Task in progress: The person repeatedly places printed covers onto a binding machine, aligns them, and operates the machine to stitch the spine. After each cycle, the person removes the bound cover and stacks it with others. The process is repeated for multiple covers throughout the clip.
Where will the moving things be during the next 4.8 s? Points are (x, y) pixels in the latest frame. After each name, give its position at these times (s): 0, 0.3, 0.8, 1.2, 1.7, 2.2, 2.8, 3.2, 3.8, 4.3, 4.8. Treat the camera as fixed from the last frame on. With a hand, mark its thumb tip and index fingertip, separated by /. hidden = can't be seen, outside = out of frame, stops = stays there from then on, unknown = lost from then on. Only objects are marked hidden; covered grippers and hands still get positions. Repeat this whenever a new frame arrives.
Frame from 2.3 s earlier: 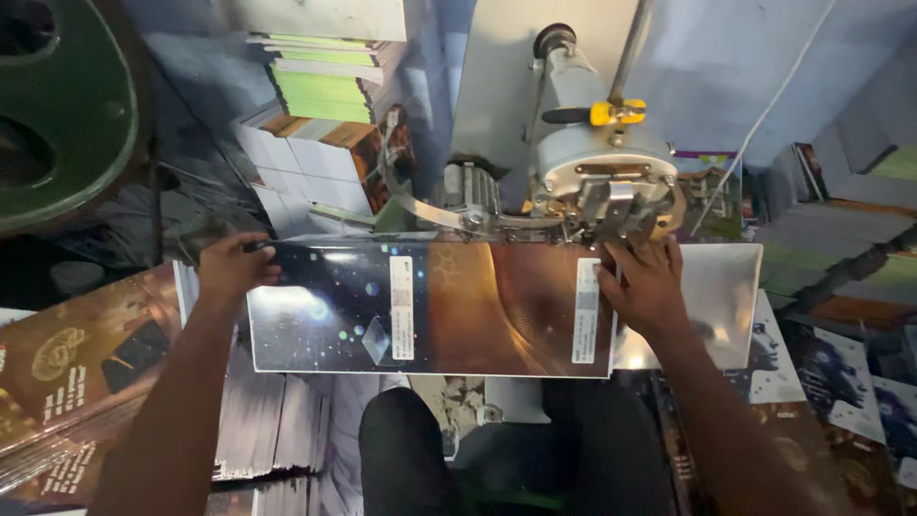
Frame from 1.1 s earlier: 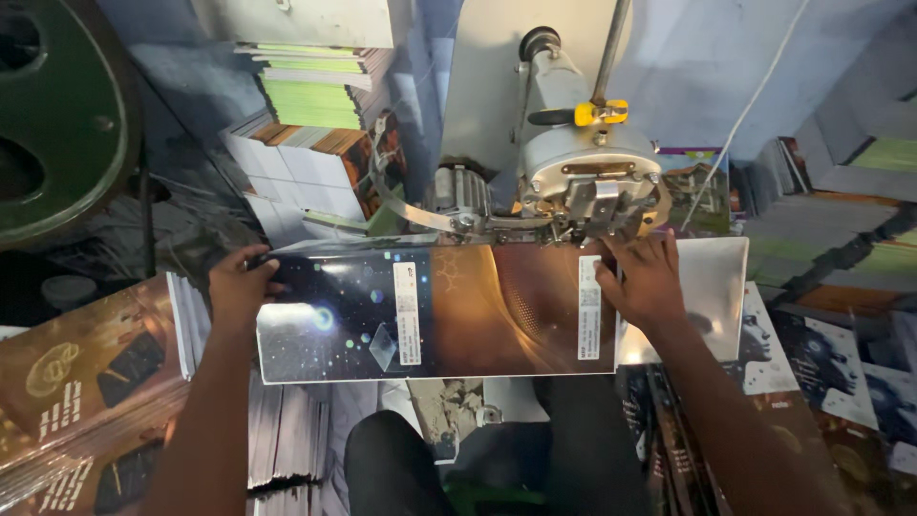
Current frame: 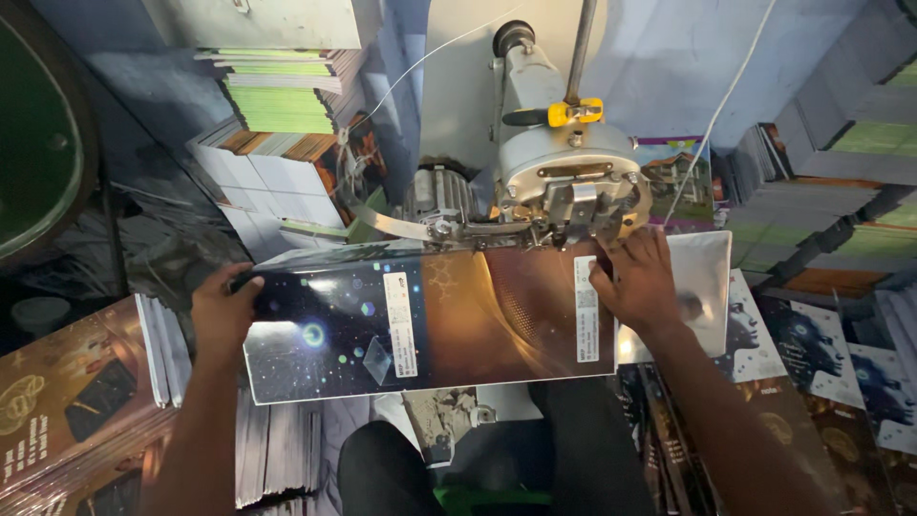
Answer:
long blue and brown printed booklet: (430, 320) (442, 321) (456, 318) (466, 317) (477, 317) (477, 315) (506, 318) (521, 317) (527, 313) (528, 315) (561, 310)
left hand: (260, 280)/(251, 263) (270, 284)/(256, 267) (291, 279)/(275, 260) (300, 278)/(283, 260) (311, 279)/(295, 258) (312, 277)/(296, 257) (342, 277)/(327, 257) (356, 275)/(341, 258) (362, 274)/(347, 256) (360, 280)/(323, 263) (387, 289)/(375, 269)
right hand: (594, 269)/(602, 231) (598, 267)/(612, 239) (587, 269)/(596, 233) (597, 270)/(604, 231) (610, 267)/(614, 244) (600, 263)/(612, 243) (573, 268)/(582, 239) (588, 266)/(601, 231) (593, 263)/(612, 244) (592, 266)/(611, 251) (573, 266)/(581, 237)

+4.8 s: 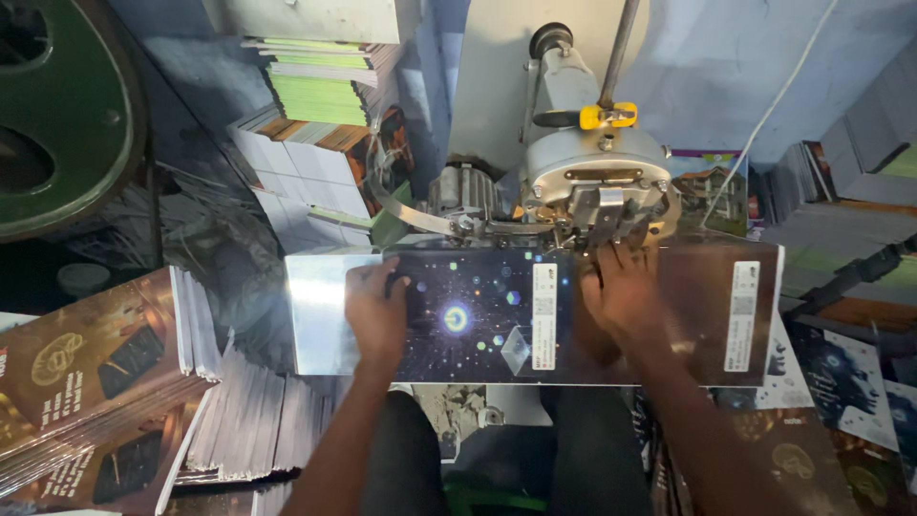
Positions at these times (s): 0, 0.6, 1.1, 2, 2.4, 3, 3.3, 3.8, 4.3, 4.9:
long blue and brown printed booklet: (576, 317) (591, 314) (599, 315) (634, 315) (657, 315) (664, 314) (669, 314) (697, 314) (716, 313) (735, 310)
left hand: (403, 281)/(393, 260) (422, 277)/(417, 263) (429, 280)/(425, 264) (464, 295)/(464, 264) (487, 295)/(489, 265) (493, 296)/(495, 265) (499, 295)/(501, 263) (511, 299)/(525, 266) (533, 299)/(542, 266) (551, 303)/(561, 267)
right hand: (591, 273)/(601, 245) (603, 271)/(616, 239) (612, 274)/(627, 241) (595, 272)/(608, 241) (620, 270)/(643, 258) (626, 271)/(646, 260) (607, 267)/(618, 238) (595, 270)/(601, 246) (612, 269)/(625, 241) (631, 269)/(645, 251)

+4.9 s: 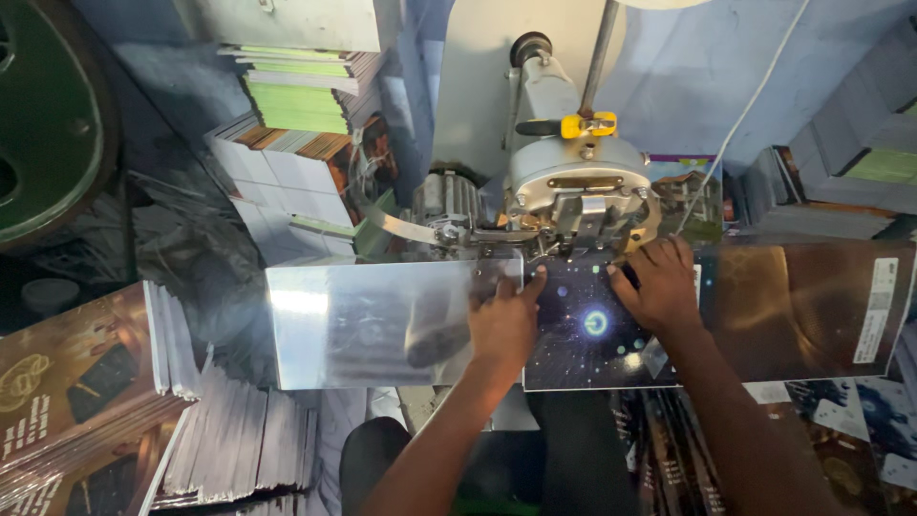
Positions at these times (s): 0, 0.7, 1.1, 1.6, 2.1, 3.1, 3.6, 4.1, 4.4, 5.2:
long blue and brown printed booklet: (714, 312) (714, 311) (716, 312) (725, 311) (777, 312) outside (900, 370) (793, 407) stops
left hand: (534, 309)/(543, 273) (535, 306)/(543, 269) (536, 306)/(544, 268) (538, 308)/(546, 267) (543, 315)/(546, 268) (554, 320)/(553, 271) (554, 320)/(554, 271) (548, 319)/(550, 270) (543, 327)/(546, 272) (403, 337)/(390, 282)
right hand: (612, 273)/(625, 255) (614, 269)/(624, 254) (669, 300)/(653, 232) (711, 297)/(683, 226) (770, 292)/(759, 266) outside (877, 348)/(886, 345) (736, 289)/(767, 255) (633, 280)/(656, 238) (438, 328)/(427, 294)

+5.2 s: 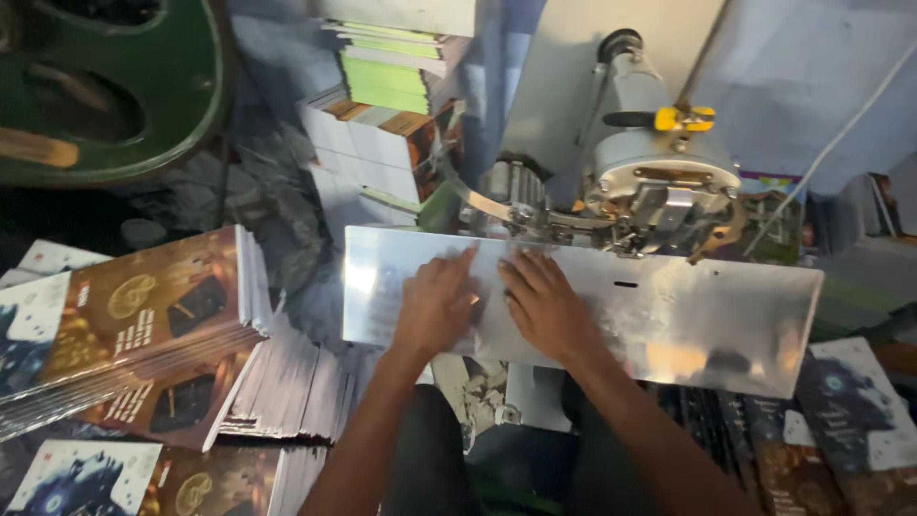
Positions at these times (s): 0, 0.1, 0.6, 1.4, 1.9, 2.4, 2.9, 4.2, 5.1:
long blue and brown printed booklet: (69, 318) (69, 318) (69, 318) (50, 325) (65, 346) (85, 358) (164, 335) (189, 324) (257, 312)
left hand: (474, 303)/(472, 247) (443, 298)/(439, 244) (285, 310)/(242, 261) (227, 329)/(213, 306) (238, 352)/(225, 326) (269, 369)/(254, 332) (278, 309)/(275, 281) (265, 248)/(259, 243) (223, 258)/(216, 255)
right hand: (509, 299)/(504, 264) (494, 292)/(491, 254) (459, 274)/(454, 231) (453, 271)/(451, 228) (367, 323)/(377, 280) (279, 310)/(268, 316) (340, 303)/(333, 269) (366, 316)/(367, 305) (444, 319)/(438, 307)

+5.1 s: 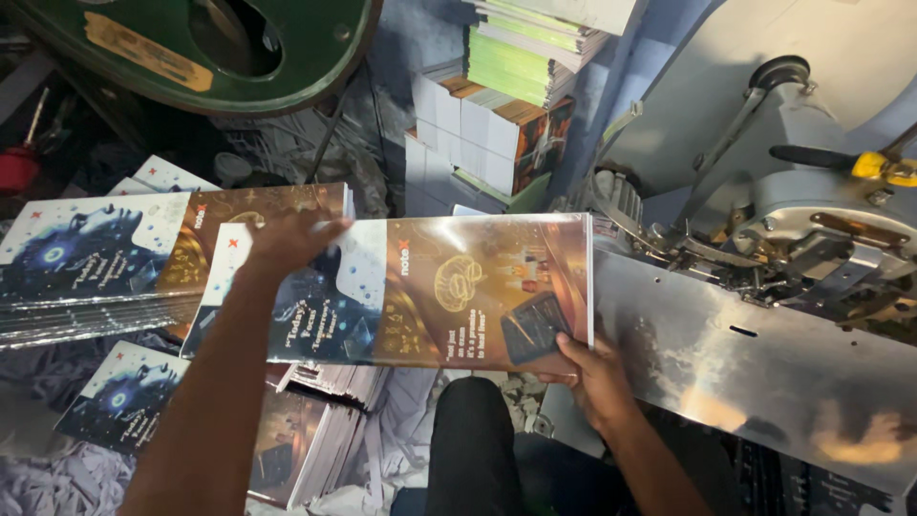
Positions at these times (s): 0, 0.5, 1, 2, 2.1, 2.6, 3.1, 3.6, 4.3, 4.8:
long blue and brown printed booklet: (387, 292) (382, 297) (390, 283) (372, 283) (371, 282) (337, 259) (373, 187) (425, 239) (493, 285) (536, 300)
left hand: (344, 226)/(329, 220) (274, 218)/(249, 228) (208, 272)/(209, 282) (123, 197)/(102, 171) (126, 184)/(103, 158) (71, 137)/(38, 98) (122, 5)/outside (272, 92)/(266, 72) (358, 174)/(356, 161) (401, 197)/(397, 183)
right hand: (563, 339)/(553, 324) (567, 338)/(556, 322) (574, 331)/(562, 326) (628, 313)/(616, 327) (634, 315)/(616, 319) (608, 315)/(591, 306) (613, 283)/(578, 258) (630, 289)/(615, 289) (695, 317)/(685, 326) (751, 326)/(744, 327)

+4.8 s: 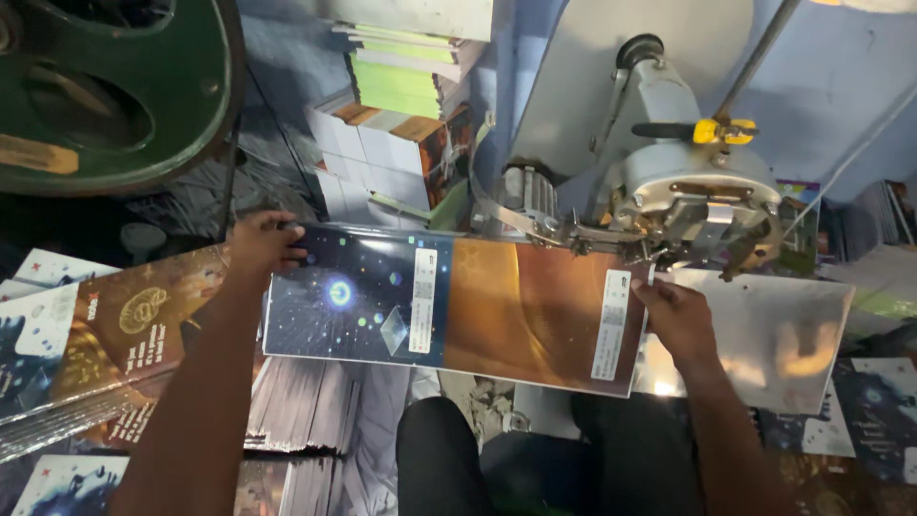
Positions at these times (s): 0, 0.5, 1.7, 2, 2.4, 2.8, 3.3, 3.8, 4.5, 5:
long blue and brown printed booklet: (449, 304) (452, 307) (449, 304) (452, 306) (468, 308) (474, 310) (482, 315) (488, 316) (502, 320) (532, 322)
left hand: (300, 232)/(294, 219) (304, 233)/(291, 216) (301, 227)/(283, 215) (305, 229)/(285, 216) (320, 237)/(299, 221) (326, 239)/(324, 223) (332, 240)/(332, 226) (336, 243)/(335, 227) (348, 248)/(346, 233) (379, 249)/(376, 231)
right hand: (640, 284)/(639, 286) (639, 287)/(641, 297) (640, 286)/(634, 299) (645, 290)/(637, 298) (664, 293)/(657, 300) (665, 296)/(680, 308) (670, 305)/(684, 272) (674, 307)/(690, 269) (691, 308)/(706, 268) (726, 309)/(744, 273)

